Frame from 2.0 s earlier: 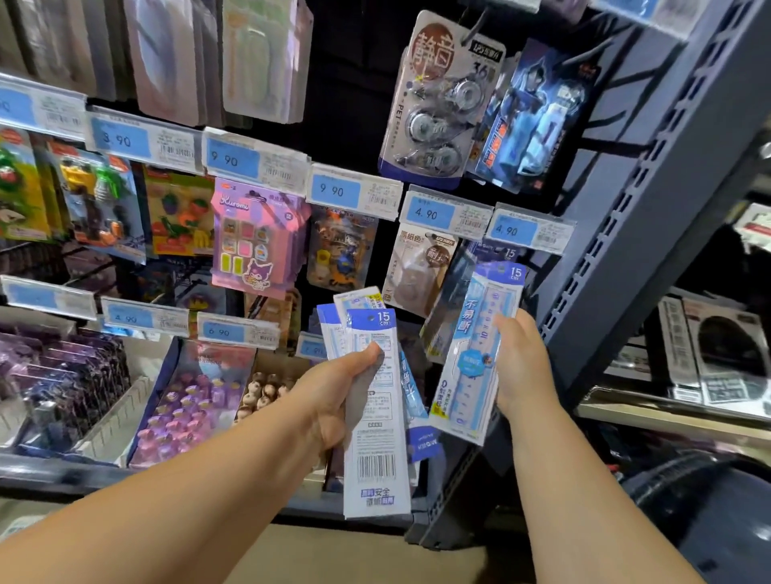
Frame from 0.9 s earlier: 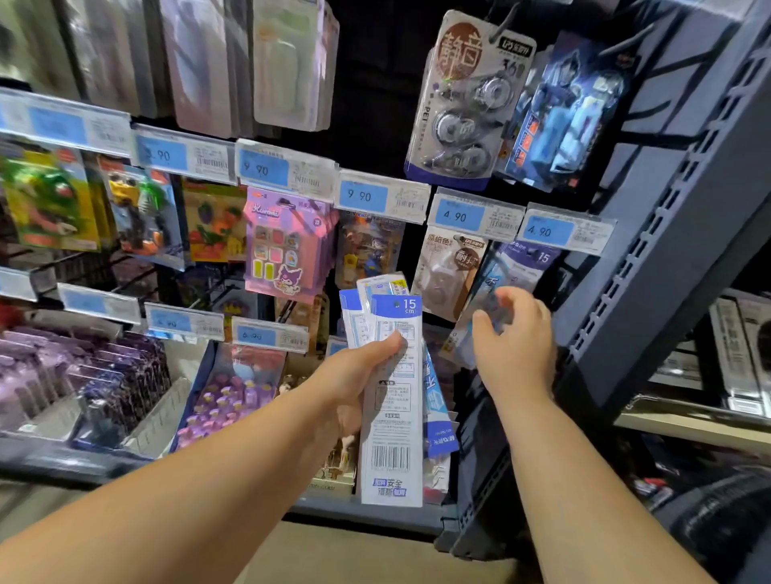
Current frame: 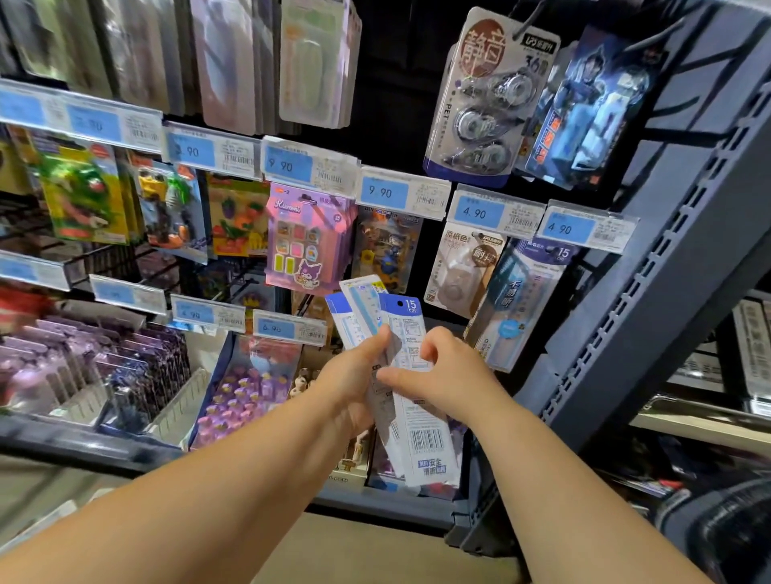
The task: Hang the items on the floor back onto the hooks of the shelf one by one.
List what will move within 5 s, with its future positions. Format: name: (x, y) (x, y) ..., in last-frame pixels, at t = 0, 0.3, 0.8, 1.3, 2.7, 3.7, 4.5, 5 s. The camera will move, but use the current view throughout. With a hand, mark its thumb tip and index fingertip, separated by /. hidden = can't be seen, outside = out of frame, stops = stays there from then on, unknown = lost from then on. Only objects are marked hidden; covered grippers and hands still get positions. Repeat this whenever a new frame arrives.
blue 15 cm ruler pack: (417, 391) (441, 388) (478, 333) (545, 328) (530, 288) (530, 288) (530, 288) hidden
blue 15 cm ruler pack: (367, 313) (399, 367) (405, 369) (434, 361) (372, 345) (405, 396) (469, 330) (529, 330)
blue 15 cm ruler pack: (346, 328) (367, 388) (368, 387) (390, 380) (357, 374) (341, 404) (384, 380) (391, 385)
left hand: (387, 328)/(403, 330) (389, 336)/(405, 340) (390, 338)/(396, 334) (411, 332)/(416, 329) (367, 334)/(367, 331) (380, 387)/(378, 386) (406, 350)/(400, 348) (409, 352)/(413, 352)
right hand: (379, 371)/(425, 360) (409, 362)/(424, 359) (479, 321)/(472, 312) (555, 310)/(546, 297) (429, 391)/(421, 382) (441, 321)/(447, 325) (473, 318)/(469, 305) (531, 316)/(532, 299)

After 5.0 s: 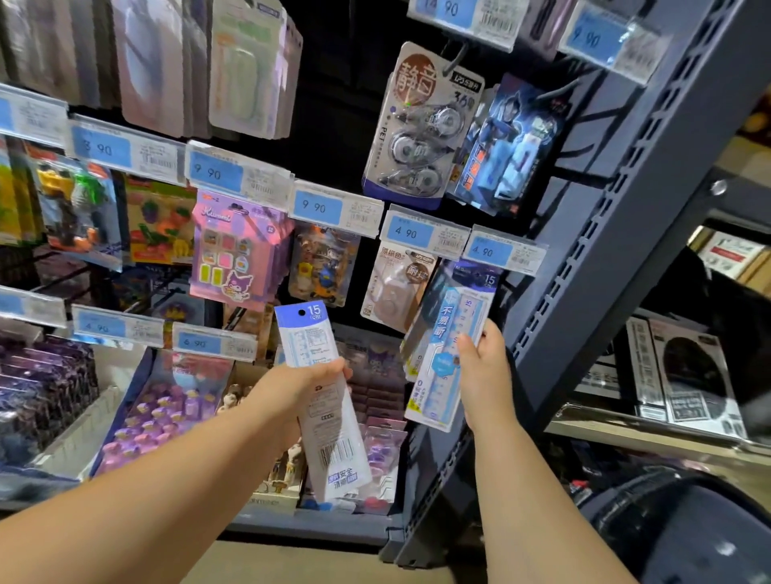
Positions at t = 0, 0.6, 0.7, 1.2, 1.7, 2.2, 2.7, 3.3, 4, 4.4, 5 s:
blue 15 cm ruler pack: (451, 347) (447, 336) (448, 329) (458, 313) (458, 313) (458, 313) (458, 313) (458, 313) hidden hidden hidden
blue 15 cm ruler pack: (323, 401) (336, 398) (339, 394) (350, 376) (361, 359) (353, 355) (342, 343) (419, 354) (463, 342) (459, 331) (411, 336)
left hand: (343, 367)/(347, 367) (358, 353)/(357, 352) (360, 349)/(358, 348) (364, 330)/(364, 330) (351, 330)/(342, 322) (360, 322)/(344, 340) (362, 316)/(348, 333) (406, 335)/(419, 332) (447, 319)/(445, 319) (434, 329)/(434, 324) (192, 423)/(197, 416)
right hand: (460, 332)/(461, 316) (467, 323)/(479, 330) (456, 326)/(472, 333) (341, 372)/(346, 381) (364, 338)/(351, 343) (364, 334)/(347, 333) (352, 347)/(338, 329) (414, 354)/(416, 337) (463, 339)/(470, 325) (460, 340)/(461, 345) (268, 393)/(273, 410)

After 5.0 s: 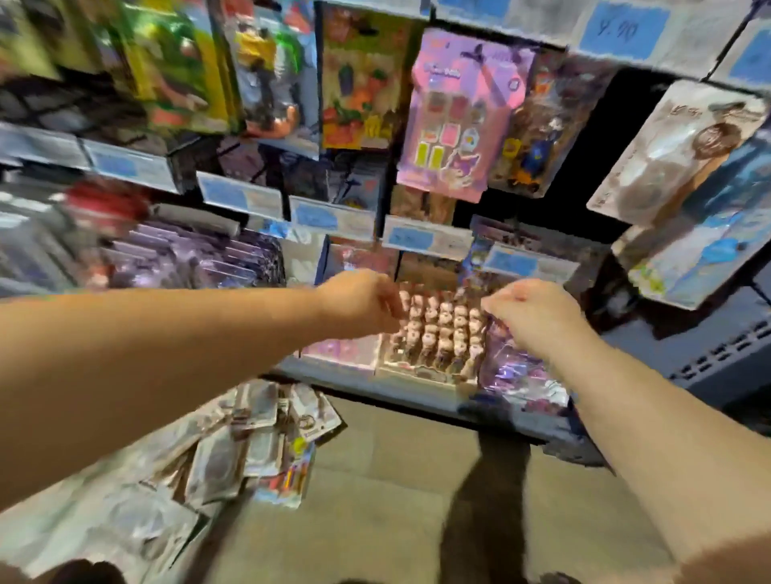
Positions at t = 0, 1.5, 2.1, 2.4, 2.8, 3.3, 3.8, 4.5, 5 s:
white and brown correction tape pack: hidden (171, 434) (163, 436) (153, 431) (144, 415) (145, 409) (120, 434) (129, 425) (143, 432)
white and brown correction tape pack: hidden (236, 408) (239, 405) (245, 396) (200, 434) (164, 432) (149, 441) (146, 433) (162, 442)
left hand: (397, 324)/(399, 318) (152, 456)/(148, 428) (148, 457)/(145, 436) (140, 450)/(127, 432) (110, 432)/(149, 417) (120, 436)/(160, 408) (125, 419)/(162, 421) (144, 442)/(175, 430) (165, 447)/(180, 431)
right hand: (476, 299)/(485, 318) (236, 427)/(252, 425) (252, 412)/(252, 404) (260, 376)/(257, 375) (209, 396)/(211, 399) (151, 394)/(180, 397) (160, 398)/(176, 397) (300, 418)/(323, 434) (302, 437)/(304, 435)

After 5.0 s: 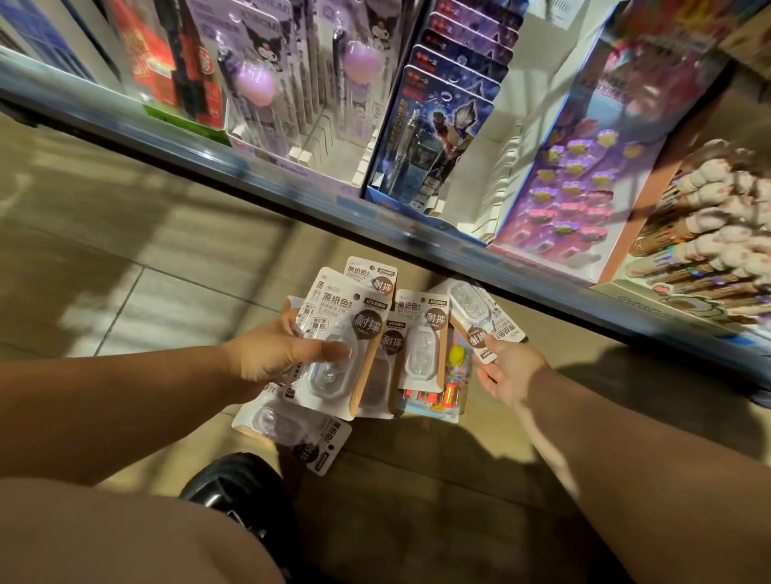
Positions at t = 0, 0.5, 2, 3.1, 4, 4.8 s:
white and brown correction tape pack: (311, 331) (331, 311) hidden hidden hidden hidden
white and brown correction tape pack: (339, 348) (362, 331) hidden hidden hidden hidden
white and brown correction tape pack: (479, 318) (507, 361) hidden hidden hidden hidden
left hand: (346, 357)/(357, 334) (380, 357)/(365, 327) unknown
right hand: (479, 340)/(480, 338) (539, 353)/(544, 348) unknown

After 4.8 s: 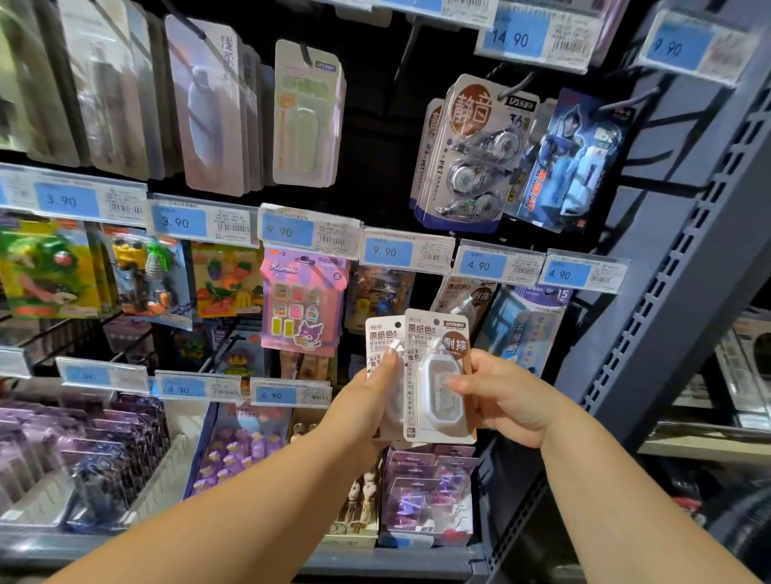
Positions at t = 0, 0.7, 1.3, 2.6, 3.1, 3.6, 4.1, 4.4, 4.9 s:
white and brown correction tape pack: (385, 367) (401, 377) (401, 367) (481, 347) (480, 339) (477, 334) (476, 331) (478, 333) (465, 322)
white and brown correction tape pack: (437, 377) (481, 338) (471, 329) hidden hidden hidden hidden hidden hidden
white and brown correction tape pack: hidden (441, 401) (441, 395) (421, 368) (409, 366) (406, 360) stops
left hand: (397, 339)/(404, 360) (406, 350)/(404, 364) (403, 344)/(405, 355) (418, 346)/(414, 344) (401, 344)/(400, 344) (394, 336)/(395, 339) (398, 338)/(398, 341) (397, 339)/(395, 340) (388, 334)/(395, 340)
right hand: (440, 385)/(440, 373) (484, 342)/(481, 322) (476, 327)/(496, 328) (488, 345)/(489, 337) (486, 338)/(486, 334) (481, 333)/(483, 324) (479, 333)/(480, 323) (486, 336)/(482, 327) (484, 324)/(505, 331)

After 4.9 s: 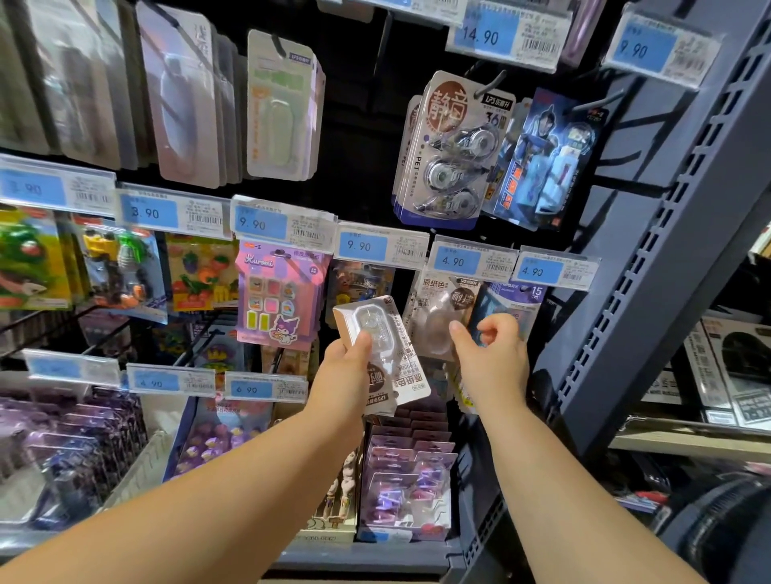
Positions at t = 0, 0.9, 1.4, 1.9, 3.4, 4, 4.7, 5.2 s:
white and brown correction tape pack: (438, 317) (431, 295) hidden hidden hidden hidden hidden hidden
white and brown correction tape pack: (382, 354) (440, 353) (449, 334) (452, 330) hidden hidden hidden hidden
left hand: (361, 329)/(369, 334) (427, 383)/(414, 368) (446, 350)/(433, 353) (449, 347)/(420, 339) outside outside outside outside
right hand: (457, 319)/(477, 326) (460, 320)/(460, 316) (452, 330)/(458, 319) (458, 326)/(464, 314) outside/(93, 583) outside outside outside

